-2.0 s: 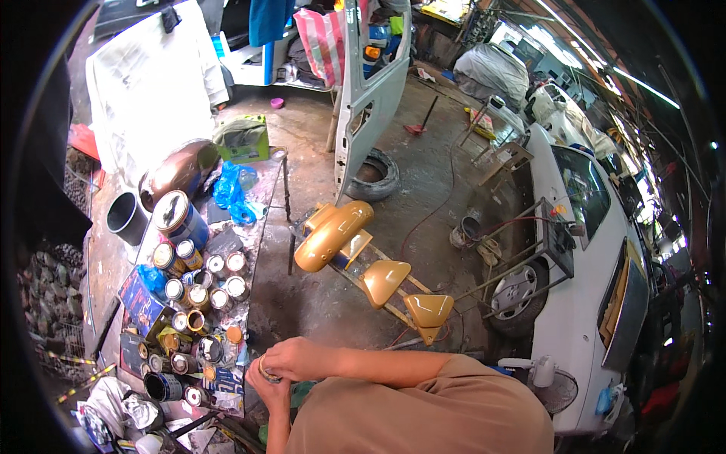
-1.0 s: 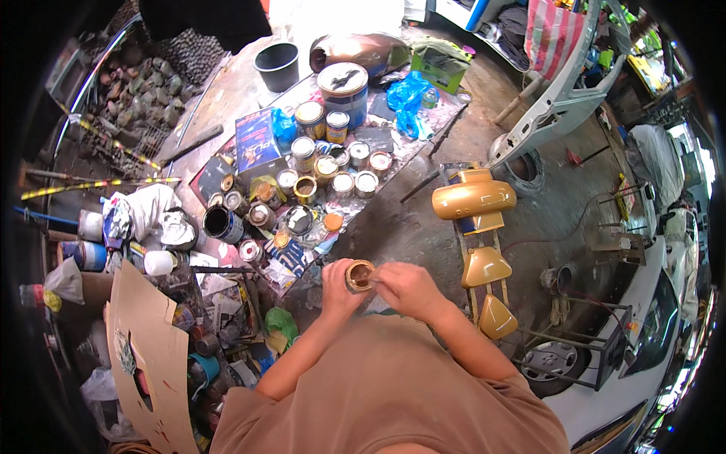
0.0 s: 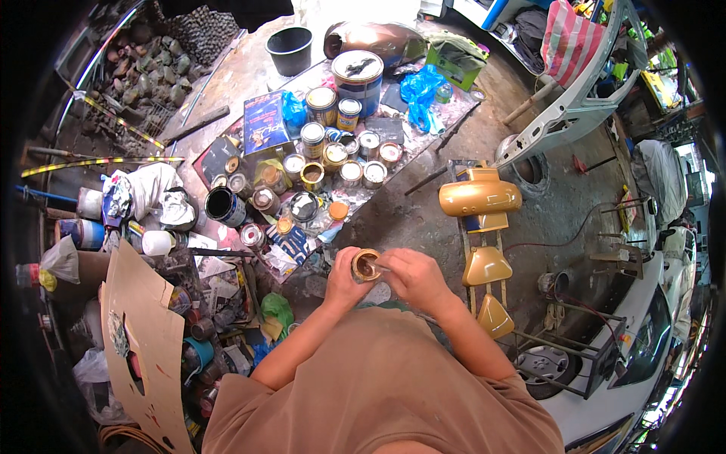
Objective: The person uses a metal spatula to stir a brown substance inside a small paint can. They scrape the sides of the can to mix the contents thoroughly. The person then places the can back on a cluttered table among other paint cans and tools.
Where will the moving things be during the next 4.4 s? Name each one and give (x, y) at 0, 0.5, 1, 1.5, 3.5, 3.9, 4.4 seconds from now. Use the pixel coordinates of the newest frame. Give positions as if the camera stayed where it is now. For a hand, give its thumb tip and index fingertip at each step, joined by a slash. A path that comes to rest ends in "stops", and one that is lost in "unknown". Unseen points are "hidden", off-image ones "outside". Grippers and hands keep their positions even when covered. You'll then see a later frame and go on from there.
small can of golden-brown paint: (366, 266) (392, 251) (442, 226) (438, 224) (439, 225) (437, 225) (411, 238)
metal spatula: (375, 266) (419, 247) (466, 228) (465, 224) (468, 214) (465, 213) (440, 227)
left hand: (375, 278)/(359, 251) (391, 266)/(384, 237) (436, 240)/(435, 217) (435, 238)/(432, 217) (436, 237)/(436, 218) (435, 237)/(435, 218) (412, 252)/(404, 227)
right hand: (386, 274)/(383, 263) (432, 243)/(432, 240) (485, 227)/(483, 227) (487, 222)/(485, 222) (488, 203)/(485, 203) (483, 201)/(480, 201) (456, 220)/(455, 218)

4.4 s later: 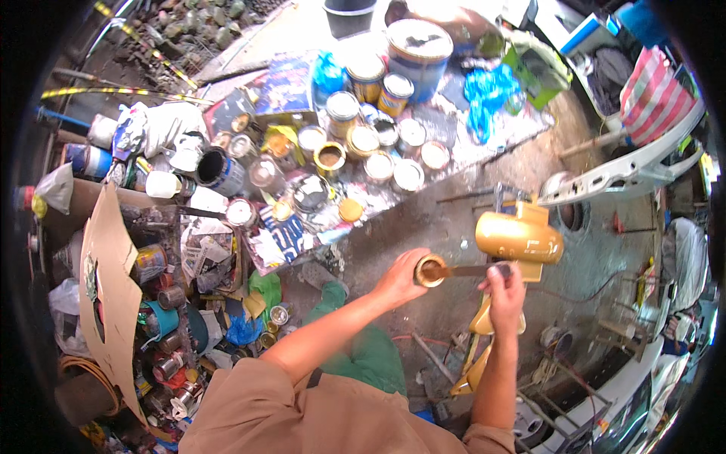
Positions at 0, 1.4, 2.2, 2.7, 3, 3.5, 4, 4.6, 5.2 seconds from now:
small can of golden-brown paint: (430, 270) (266, 243) (286, 250) (295, 238) (293, 237) (280, 234) stops
metal spatula: (470, 271) (440, 156) (278, 98) (336, 118) (318, 117) (196, 160) (141, 214) (128, 229) hidden
large cardboard sheets with a hole: (109, 295) (109, 295) (109, 295) (109, 295) (109, 295) (98, 295) (86, 297) (94, 289) (107, 305)
left hand: (426, 285)/(426, 253) (286, 261)/(256, 235) (309, 253)/(278, 241) (315, 242)/(284, 231) (311, 247)/(279, 236) (153, 293)/(129, 269) (69, 321)/(64, 313) (62, 344)/(58, 338) (144, 387)/(152, 381)
right hand: (492, 270)/(492, 266) (442, 184)/(448, 175) (324, 111)/(309, 100) (377, 135)/(364, 120) (367, 129)/(353, 117) (236, 160)/(228, 150) (161, 213)/(158, 205) (139, 231)/(138, 224) (122, 245)/(117, 256)

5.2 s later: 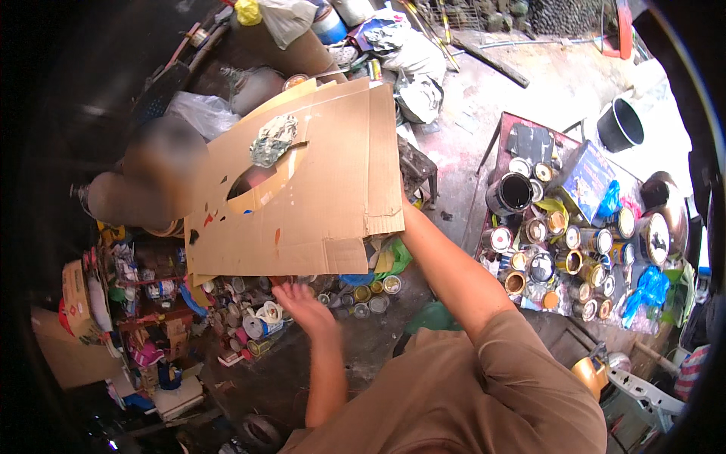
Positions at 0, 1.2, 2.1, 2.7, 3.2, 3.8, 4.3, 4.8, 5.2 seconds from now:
large cardboard sheets with a hole: (297, 187) (292, 154) (317, 179) (337, 167) stops
crumpled paint-stained rag: (273, 140) (264, 124) (280, 134) stops
large round paint can lid: (541, 266) (541, 266) (541, 266) (533, 251) (565, 238) (517, 192) (506, 189) stops
left hand: (274, 291)/(275, 281) (223, 231)/(230, 210) (272, 253)/(281, 238) (363, 302)/(376, 293) (436, 261)/(435, 253) (508, 223)/(495, 178) (514, 222)/(503, 180) stops
right hand: (375, 157)/(355, 157) (325, 118)/(325, 115) (524, 327)/(528, 317) (525, 269)/(525, 248) (547, 246)/(566, 221) (507, 212)/(526, 192) (502, 191)/(500, 168) (504, 192)/(504, 179) (504, 191)/(506, 180)

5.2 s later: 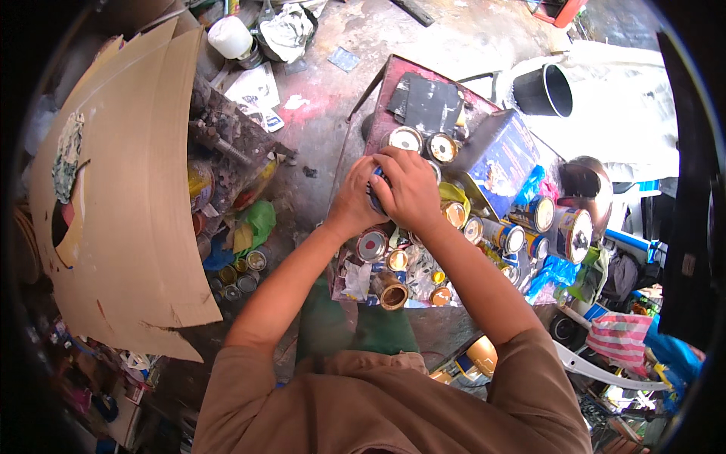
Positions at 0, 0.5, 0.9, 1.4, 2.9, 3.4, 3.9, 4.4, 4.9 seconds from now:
large round paint can lid: (380, 182) (408, 189) stops
small lid with orange-yellow paint: (440, 296) (440, 296) (440, 296) (440, 296) (457, 246) (453, 244) (457, 249) (472, 257) (472, 257)
left hand: (391, 203)/(380, 157) (359, 206)/(332, 149) (303, 292)/(286, 270) (332, 302)/(327, 280) (451, 242)/(438, 225) (440, 239)/(426, 238) (446, 243)/(433, 239) (391, 269)/(387, 246) (354, 302)/(351, 277)
right hand: (375, 180)/(380, 160) (474, 268)/(469, 245) (440, 298)/(432, 292) (437, 292)/(430, 290) (442, 267)/(442, 269) (448, 247)/(435, 251) (444, 247)/(434, 251) (408, 275)/(413, 264) (393, 255)/(384, 240)

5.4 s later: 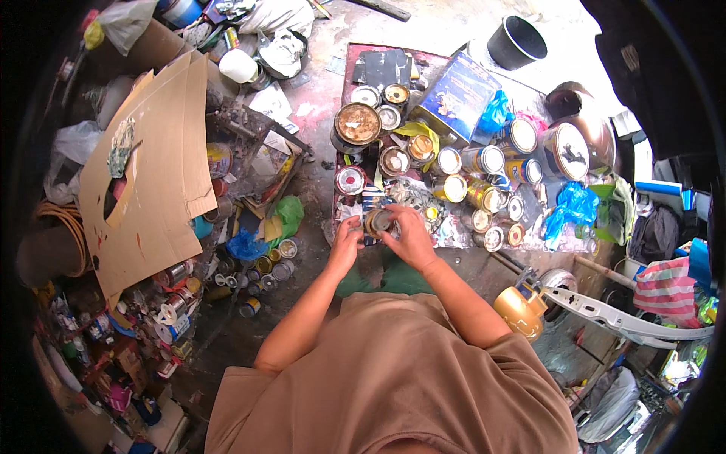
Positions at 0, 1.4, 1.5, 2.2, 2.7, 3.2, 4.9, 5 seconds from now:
small can of golden-brown paint: (378, 224) (386, 220) (402, 204) hidden hidden hidden hidden hidden
small lid with golden-brown paint: (382, 219) (388, 217) (404, 202) hidden hidden hidden hidden hidden
left hand: (358, 233)/(357, 217) (382, 215)/(376, 207) (392, 205)/(386, 193) (318, 265)/(324, 256) (321, 266)/(325, 265) (334, 336)/(334, 330) (413, 371)/(401, 364) (413, 372)/(401, 366)
right hand: (384, 235)/(392, 218) (391, 216)/(390, 213) (407, 201)/(405, 199) (388, 289)/(396, 286) (328, 365)/(322, 360) (320, 374)/(319, 365) (340, 382)/(335, 370) (340, 383)/(334, 371)

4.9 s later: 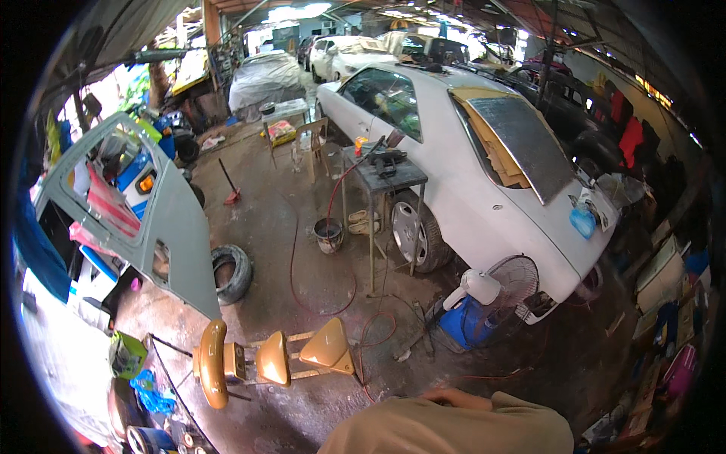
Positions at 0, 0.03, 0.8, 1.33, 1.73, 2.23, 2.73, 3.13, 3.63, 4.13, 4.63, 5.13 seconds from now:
paint-covered metal rack: (253, 361) (253, 361) (253, 361) (253, 361) (253, 361) (294, 355) (293, 357) (292, 361) (296, 375) (300, 393) (303, 413) (302, 425)
gold motorcycle fender: (212, 363) (212, 363) (212, 363) (212, 363) (212, 363) (215, 361) (213, 364) (211, 365) (212, 369) (214, 374) (219, 381) (220, 384)
gold rounded side cover: (273, 359) (273, 359) (273, 359) (273, 359) (273, 359) (273, 358) (273, 360) (271, 364) (275, 376) (278, 390) (281, 408) (280, 418)
gold triangular side cover: (328, 347) (328, 347) (328, 347) (328, 347) (328, 347) (330, 347) (332, 350) (331, 356) (336, 375) (341, 398) (345, 424) (342, 440)
gold-painted rectangular tin: (234, 361) (234, 361) (234, 361) (234, 361) (234, 361) (233, 361) (233, 362) (231, 363) (233, 370) (236, 379) (239, 389) (239, 394)
left hand: (318, 398)/(330, 402) (319, 397)/(331, 400) (354, 437)/(369, 434) (354, 444)/(370, 441) (346, 402)/(361, 403) (318, 389)/(330, 376) (318, 385)/(331, 373) (317, 391)/(331, 380) (317, 407)/(333, 397) (315, 426)/(332, 416) (311, 446)/(330, 436) outside/(329, 449)
right hand: (409, 401)/(410, 408) (410, 401)/(411, 407) (402, 381)/(406, 388) (420, 369)/(424, 378) (352, 306)/(358, 316) (310, 325)/(323, 331) (312, 325)/(324, 332) (313, 331)/(323, 335) (321, 348)/(331, 353) (330, 368)/(339, 376) (337, 388)/(348, 399) (333, 402)/(349, 416)

